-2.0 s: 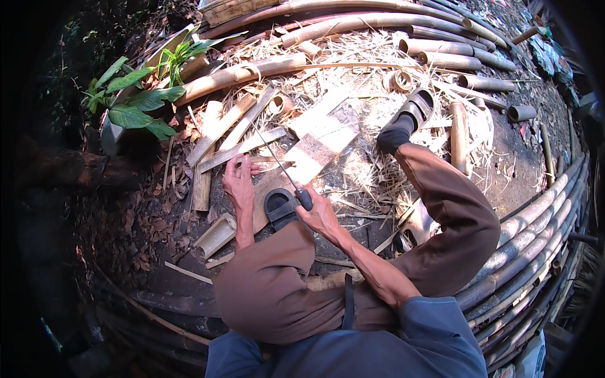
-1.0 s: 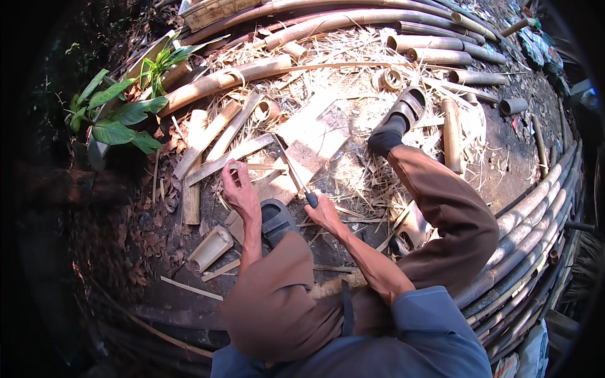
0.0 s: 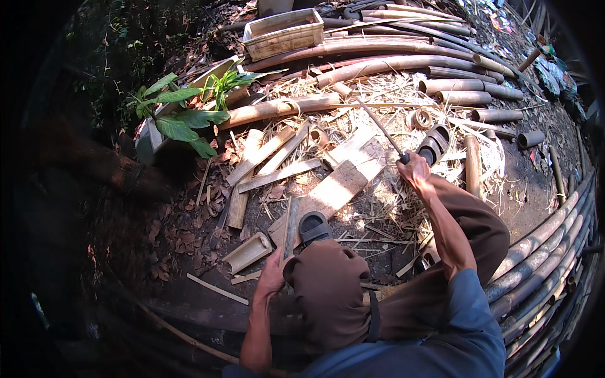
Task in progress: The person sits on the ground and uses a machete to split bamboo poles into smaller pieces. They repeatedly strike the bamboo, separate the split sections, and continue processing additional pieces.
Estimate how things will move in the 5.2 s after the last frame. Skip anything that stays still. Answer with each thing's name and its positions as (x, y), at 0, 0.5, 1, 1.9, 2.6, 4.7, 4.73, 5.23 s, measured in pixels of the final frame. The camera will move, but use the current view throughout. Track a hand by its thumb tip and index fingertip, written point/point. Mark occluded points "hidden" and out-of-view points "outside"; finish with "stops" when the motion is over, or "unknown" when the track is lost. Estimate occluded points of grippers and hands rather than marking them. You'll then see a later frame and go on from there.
machete with dark handle: (386, 134) (363, 125) (335, 175) (332, 215) (305, 210) (330, 179) (327, 176) (374, 128)
flat bamboo slat: (290, 232) (278, 209) (299, 192) (304, 201) (300, 200) (290, 195) (291, 196) (278, 260)
left hand: (289, 246)/(295, 239) (279, 222)/(285, 206) (303, 189)/(298, 183) (286, 198)/(290, 203) (282, 200)/(287, 207) (295, 185)/(291, 178) (295, 185)/(292, 180) (288, 241)/(286, 223)
right hand: (398, 159)/(403, 158) (370, 158)/(377, 158) (350, 205)/(359, 205) (335, 227)/(340, 230) (327, 233)/(332, 233) (345, 211)/(352, 205) (344, 208)/(350, 202) (370, 168)/(375, 164)

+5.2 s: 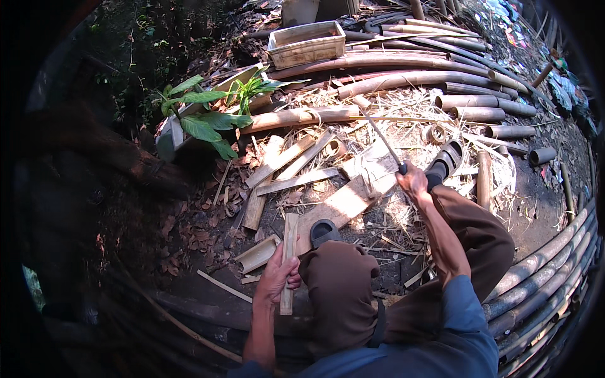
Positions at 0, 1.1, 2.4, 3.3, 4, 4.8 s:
machete with dark handle: (385, 142) (368, 191) (346, 198) (349, 203) (344, 197) (332, 203)
flat bamboo slat: (288, 263) (322, 193) (331, 201) (346, 212) (345, 209) (333, 217)
left hand: (299, 246)/(298, 228) (325, 196)/(320, 184) (342, 201)/(336, 196) (355, 215)/(351, 206) (352, 211)/(344, 208) (330, 220)/(325, 213)
right hand: (380, 180)/(385, 177) (374, 228)/(376, 222) (361, 223)/(357, 215) (359, 217)/(352, 222) (354, 220)/(352, 209) (342, 228)/(346, 210)

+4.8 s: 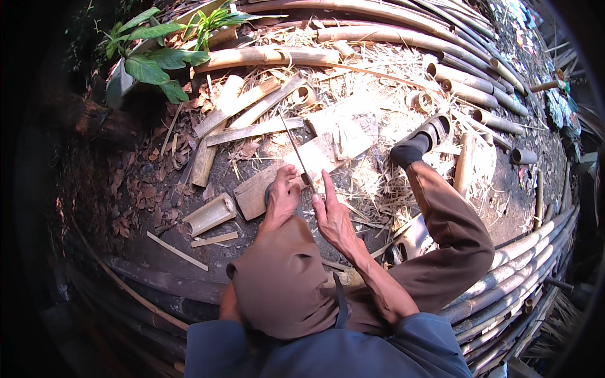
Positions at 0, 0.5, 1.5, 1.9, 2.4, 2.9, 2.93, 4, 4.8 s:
machete with dark handle: (302, 165) (312, 185) (325, 177) (329, 164) (325, 166) (321, 167) (322, 167) (325, 153) (305, 164)
flat bamboo slat: (301, 179) (287, 178) (293, 167) (315, 171) (319, 172) (318, 173) (318, 173) (320, 160) (306, 174)
left hand: (297, 182)/(291, 173) (267, 174)/(278, 184) (273, 159)/(280, 151) (326, 174)/(318, 166) (326, 176)/(324, 166) (326, 177)/(322, 167) (326, 177)/(322, 167) (326, 172)/(323, 160) (277, 191)/(272, 178)
right hand: (312, 198)/(319, 175) (318, 201)/(320, 212) (330, 200)/(332, 190) (340, 185)/(329, 173) (336, 186)/(322, 181) (332, 187)/(323, 176) (332, 187)/(324, 174) (332, 187)/(328, 172) (324, 183)/(328, 166)

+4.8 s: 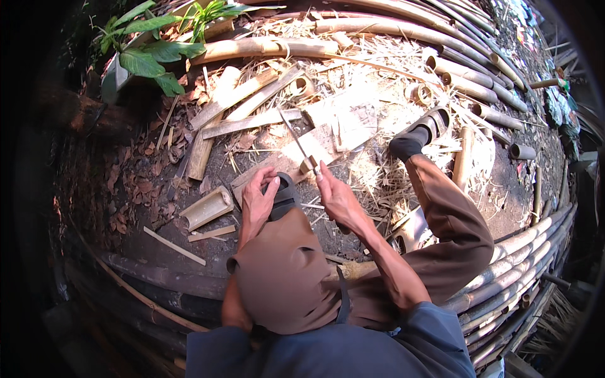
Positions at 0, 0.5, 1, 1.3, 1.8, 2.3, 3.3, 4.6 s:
machete with dark handle: (306, 157) (313, 158) (330, 144) (323, 145) (318, 150) (310, 153) (295, 183) (279, 179)
flat bamboo slat: (307, 166) (315, 158) (339, 136) (332, 135) (333, 128) (327, 132) (301, 175) (283, 161)
left hand: (277, 184)/(272, 171) (321, 160)/(319, 145) (348, 141)/(340, 134) (336, 140)/(333, 137) (338, 132)/(330, 128) (334, 135)/(329, 133) (299, 184)/(297, 180) (255, 159)/(257, 165)
right hand: (325, 176)/(328, 158) (314, 175)/(321, 163) (338, 168)/(340, 169) (332, 169)/(333, 168) (330, 176)/(334, 174) (324, 179)/(327, 172) (302, 205)/(310, 202) (303, 208)/(312, 208)

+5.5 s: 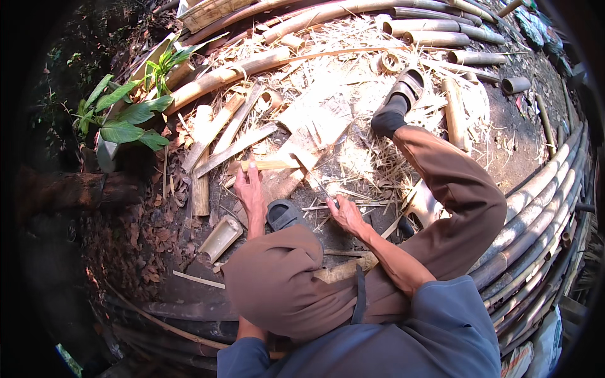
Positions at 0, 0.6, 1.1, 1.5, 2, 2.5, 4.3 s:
machete with dark handle: (317, 181) (291, 194) (320, 171) (301, 157) (283, 175) (289, 176) (333, 166)
flat bamboo slat: (268, 164) (274, 187) (274, 187) (214, 263) (195, 282) (199, 281) (197, 291)
left hand: (252, 164)/(255, 161) (274, 196)/(279, 189) (284, 191)/(289, 183) (234, 260)/(229, 260) (217, 281)/(204, 289) (228, 281)/(220, 286) (238, 207)/(234, 205)
right hand: (327, 200)/(337, 205) (322, 205)/(330, 200) (338, 188)/(345, 185) (347, 214)/(353, 210) (355, 263)/(355, 254) (362, 274)/(357, 262) (349, 198)/(353, 200)

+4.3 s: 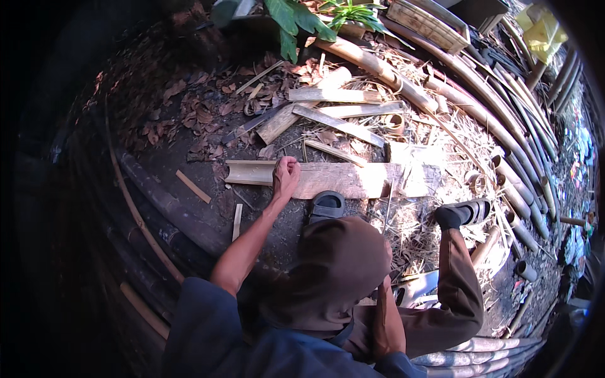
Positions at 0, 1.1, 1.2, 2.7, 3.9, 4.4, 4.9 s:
machete with dark handle: (388, 210) (340, 202) (334, 197) (399, 189) (398, 174) (394, 170) (404, 160)
narrow split bamboo slat: (336, 152) (330, 176) (333, 177) (379, 191) (380, 185) (381, 181) (388, 173)
left hand: (299, 166)/(297, 161) (311, 170)/(311, 163) (314, 170)/(314, 164) (384, 199)/(387, 189) (385, 191)/(390, 180) (342, 194)/(335, 168) (321, 191)/(321, 181)
right hand: (376, 240)/(376, 244) (340, 227)/(347, 230) (338, 226)/(345, 228) (399, 209)/(383, 217) (394, 204)/(398, 187) (395, 199)/(399, 182) (407, 189)/(414, 180)

